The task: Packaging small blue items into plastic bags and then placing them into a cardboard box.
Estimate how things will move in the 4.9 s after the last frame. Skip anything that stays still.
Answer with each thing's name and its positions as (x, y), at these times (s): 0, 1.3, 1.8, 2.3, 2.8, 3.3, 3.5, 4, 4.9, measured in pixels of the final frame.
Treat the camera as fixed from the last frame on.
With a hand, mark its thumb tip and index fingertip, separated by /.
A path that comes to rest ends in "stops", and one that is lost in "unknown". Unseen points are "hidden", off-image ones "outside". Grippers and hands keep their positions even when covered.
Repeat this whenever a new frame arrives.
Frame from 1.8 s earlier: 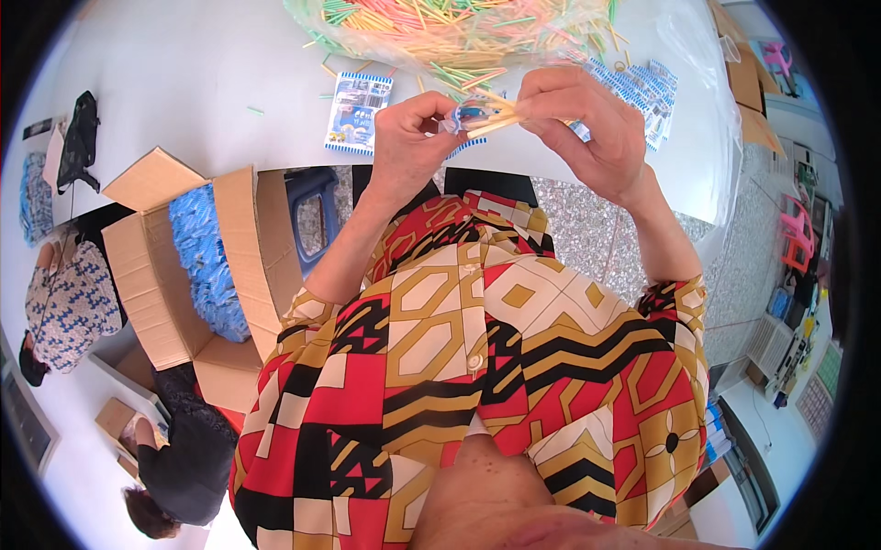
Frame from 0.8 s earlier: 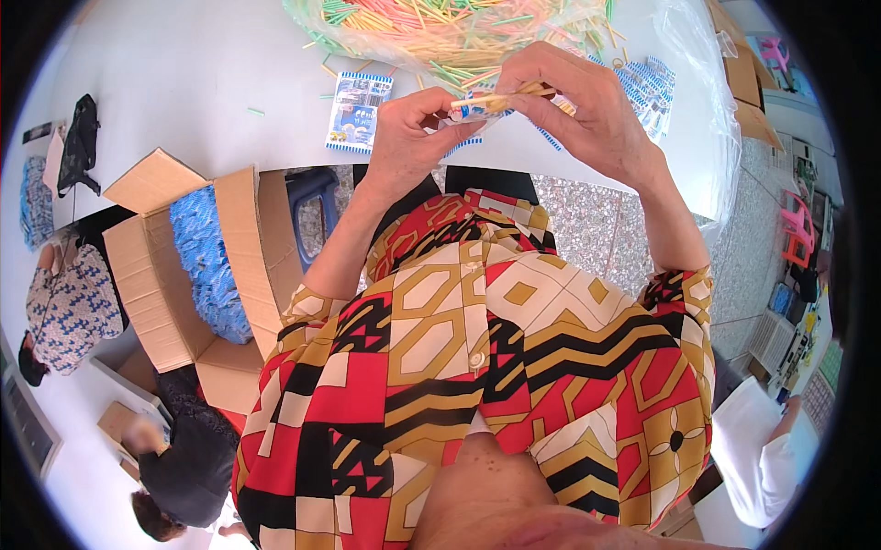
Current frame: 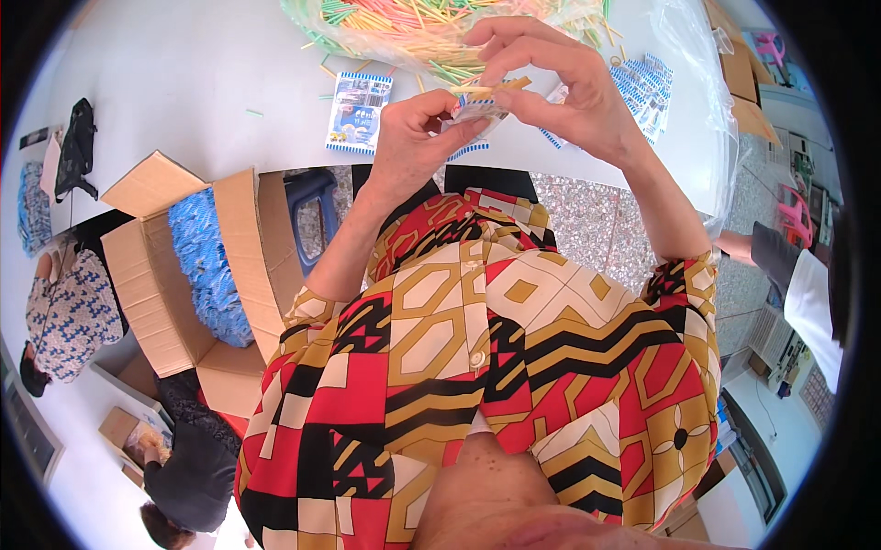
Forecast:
blue and white printed plastic packet: (475, 114) (471, 108) (460, 102) (464, 100) (458, 92) (459, 89) (463, 86) (447, 66) (464, 78)
bunch of yellow sticks: (493, 91) (484, 96) (472, 89) (477, 88) (467, 78) hidden hidden hidden (477, 62)
single pink stick: hidden hidden hidden hidden (498, 22) (453, 92) (462, 87) (457, 64) hidden
left hand: (479, 125)/(476, 115) (465, 130)/(445, 128) (453, 125)/(438, 122) (456, 124)/(439, 123) (453, 116)/(437, 116) (459, 114)/(449, 109) (460, 109)/(450, 104) (458, 84)/(460, 76) (462, 98)/(452, 96)
right hand: (501, 100)/(490, 88) (509, 35)/(502, 23) (447, 3)/outside outside (506, 15)/(493, 10) (474, 78)/(462, 63) (480, 68)/(468, 52) (483, 47)/(471, 39) (504, 43)/(494, 36)

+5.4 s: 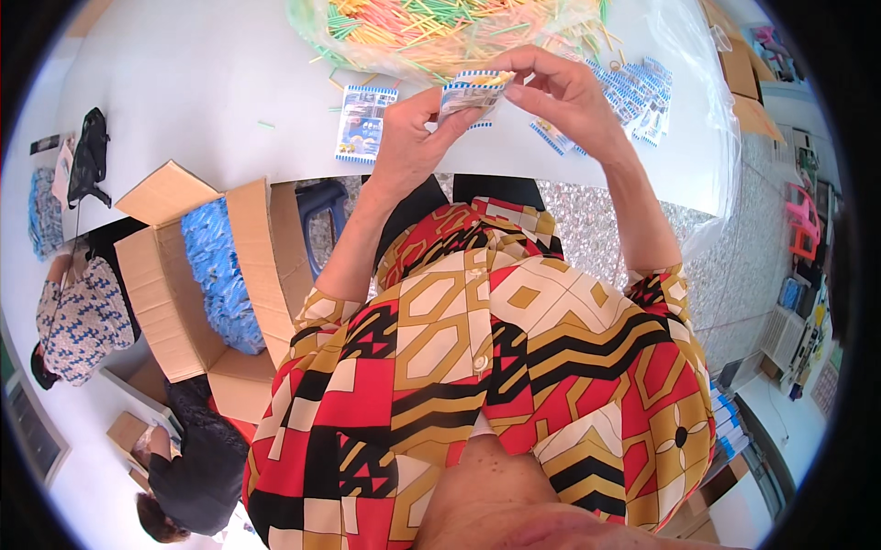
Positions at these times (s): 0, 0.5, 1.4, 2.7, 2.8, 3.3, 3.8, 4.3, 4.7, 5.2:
blue and white printed plastic packet: (471, 96) (480, 95) (540, 127) hidden hidden hidden hidden hidden hidden hidden
bunch of yellow sticks: (485, 84) (509, 102) (538, 128) hidden hidden hidden hidden hidden hidden hidden
bundle of filled blue and white packets: (622, 99) (622, 99) (622, 99) (617, 95) (613, 91) (622, 97) (619, 99) (600, 102) (575, 105) (571, 106)
left hand: (474, 116)/(475, 98) (469, 107)/(469, 96) (523, 125)/(513, 94) (568, 124)/(545, 81) (567, 122)/(543, 81) (579, 125)/(556, 86) (585, 139)/(563, 71) (587, 144)/(556, 62) (526, 94)/(526, 49) (500, 59)/(554, 57)
right hand: (511, 92)/(499, 75) (513, 92)/(506, 82) (567, 121)/(572, 117) (626, 79)/(641, 80) (622, 75)/(638, 77) (631, 92)/(645, 87) (610, 114)/(617, 92) (546, 145)/(589, 88) (530, 146)/(574, 77) (527, 153)/(583, 87)

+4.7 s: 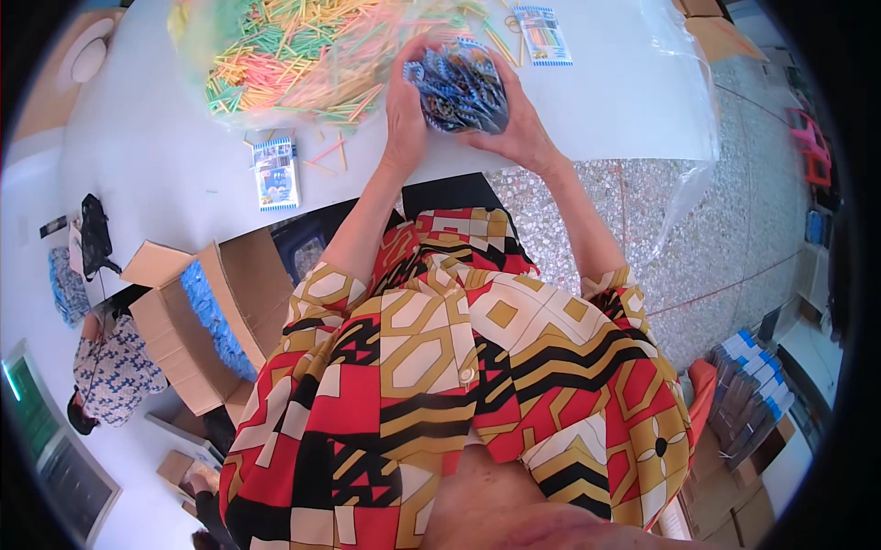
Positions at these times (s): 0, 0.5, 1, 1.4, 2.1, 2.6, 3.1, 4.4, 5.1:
bundle of filled blue and white packets: (458, 89) (464, 95) (459, 101) (461, 101) (360, 104) (196, 289) (249, 253) hidden hidden
left hand: (423, 90)/(424, 40) (393, 60)/(458, 38) (367, 79)/(425, 42) (391, 93)/(436, 49) (396, 165)/(322, 76) (223, 292)/(198, 272) (282, 283)/(255, 262) (275, 299)/(246, 272) (331, 144)/(288, 121)
right hand: (461, 139)/(488, 52) (459, 148)/(500, 60) (458, 159)/(484, 62) (454, 153)/(477, 64) (398, 121)/(388, 77) (197, 238)/(154, 202) (270, 147)/(242, 135) (397, 76)/(385, 61) (340, 109)/(331, 83)

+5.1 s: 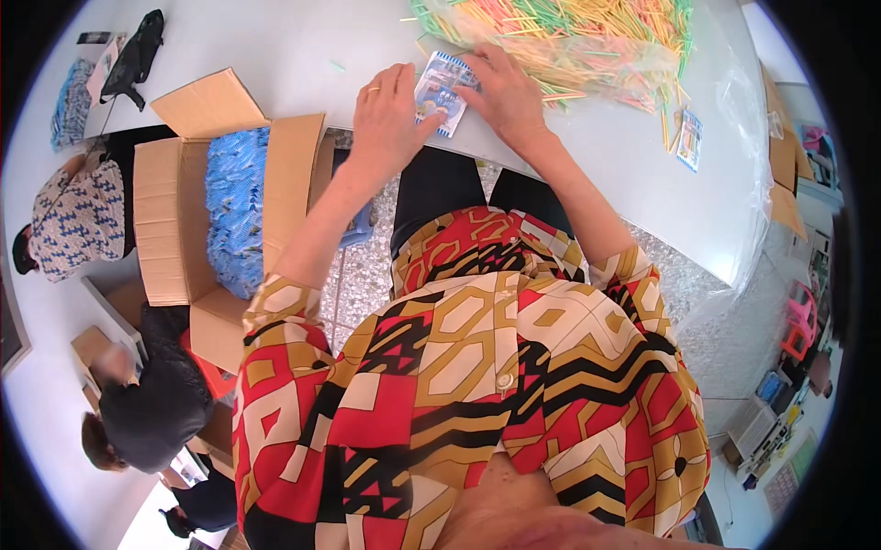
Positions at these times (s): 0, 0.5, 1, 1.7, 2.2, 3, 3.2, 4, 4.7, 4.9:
blue and white printed plastic packet: (443, 92) (443, 92) (449, 93) (495, 125) (539, 113) (558, 144) (561, 141) (546, 120) (552, 132) (549, 132)
left hand: (435, 115)/(408, 69) (444, 121)/(412, 77) (447, 116)/(416, 73) (494, 126)/(487, 128) (528, 130)/(520, 127) (544, 148)/(549, 141) (557, 144)/(556, 135) (549, 135)/(550, 117) (553, 145)/(556, 124) (550, 145)/(553, 125)
right hand: (460, 88)/(466, 59) (463, 86)/(466, 66) (468, 77)/(469, 66) (516, 109)/(519, 92) (564, 135)/(574, 111) (575, 152)/(577, 139) (578, 140)/(581, 129) (659, 31)/(671, 29) (663, 30)/(679, 29) (662, 28)/(676, 24)

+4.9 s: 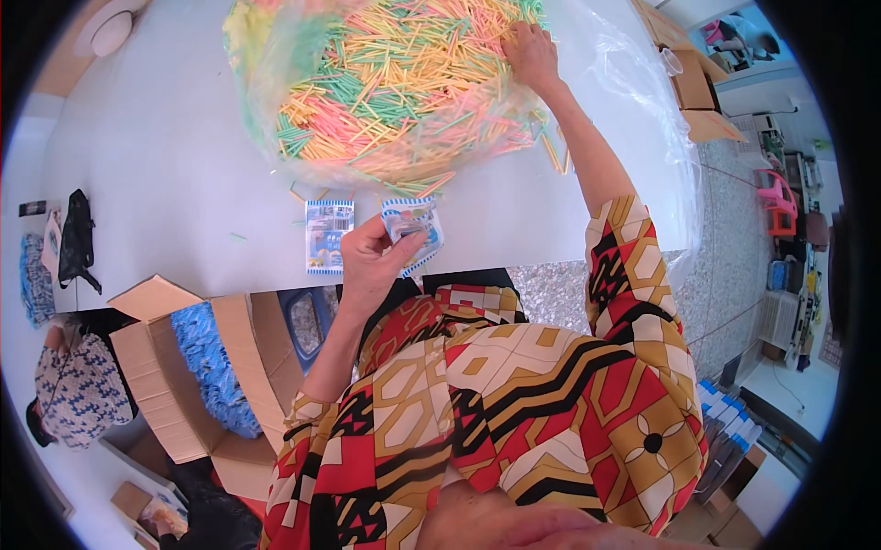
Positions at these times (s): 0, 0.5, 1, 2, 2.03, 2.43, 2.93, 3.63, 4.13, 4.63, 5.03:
blue and white printed plastic packet: (413, 230) (409, 231) (400, 233) (411, 233) (414, 233) (401, 239) (420, 236) (426, 242) (426, 242) (440, 238) (447, 232)
bunch of yellow sticks: hidden hidden (529, 7) (499, 40) (502, 44) (505, 84) (524, 161) (512, 181) (512, 178) (516, 185) (498, 209)
left hand: (420, 239)/(417, 218) (415, 240)/(415, 221) (405, 241)/(405, 228) (405, 246)/(405, 229) (409, 246)/(409, 229) (408, 248)/(408, 234) (426, 249)/(425, 233) (429, 253)/(428, 238) (431, 254)/(430, 235) (441, 249)/(442, 235) (443, 244)/(438, 237)
right hand: (503, 41)/(515, 27) (511, 40)/(521, 32) (526, 12)/(530, 3) (484, 3)/(474, 10) (489, 6)/(481, 13) (520, 40)/(519, 61) (496, 161)/(510, 169) (491, 170)/(488, 175) (484, 172)/(488, 162) (516, 147)/(495, 147) (516, 129)/(479, 131)

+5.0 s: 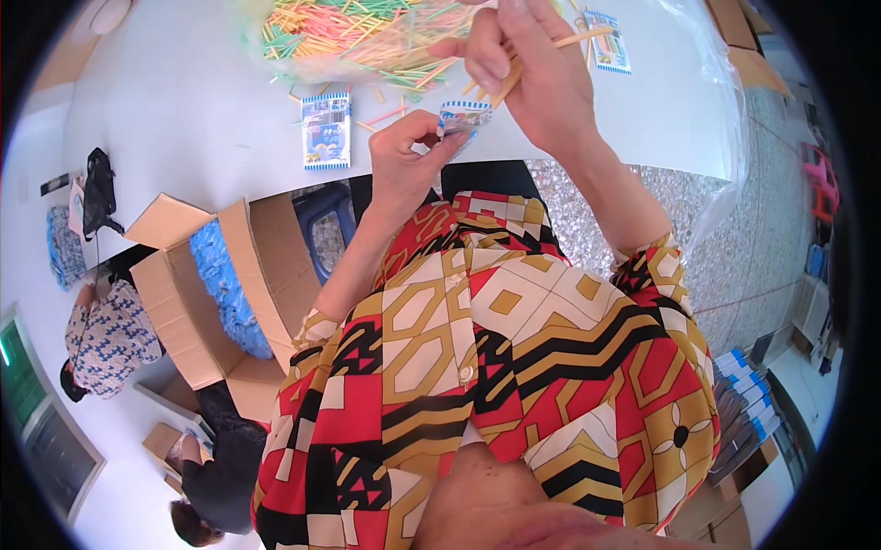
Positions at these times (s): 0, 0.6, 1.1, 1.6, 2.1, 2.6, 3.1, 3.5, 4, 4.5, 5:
blue and white printed plastic packet: (463, 125) (470, 125) (465, 133) (465, 141) (474, 139) (476, 131) (478, 135) (476, 132) (468, 130) (448, 113) (426, 92)
bunch of yellow sticks: (507, 78) (479, 85) (487, 88) (485, 90) (494, 85) (488, 88) (503, 91) (493, 95) (464, 103) (449, 79) (428, 103)
left hand: (459, 138)/(453, 131) (461, 139)/(444, 137) (466, 146)/(455, 149) (471, 153)/(462, 151) (476, 155)/(478, 147) (474, 147)/(463, 149) (480, 149)/(474, 149) (477, 148)/(475, 146) (471, 143)/(457, 146) (451, 128)/(450, 117) (407, 99)/(408, 93)
right hand: outside (452, 16)/(418, 35) (483, 7)/(443, 30) (477, 7)/(446, 29) (497, 4)/(462, 26) (523, 17)/(483, 35) (541, 38)/(500, 54) (488, 44)/(450, 59) (449, 82)/(413, 66) (473, 60)/(448, 47) (458, 66)/(455, 64)

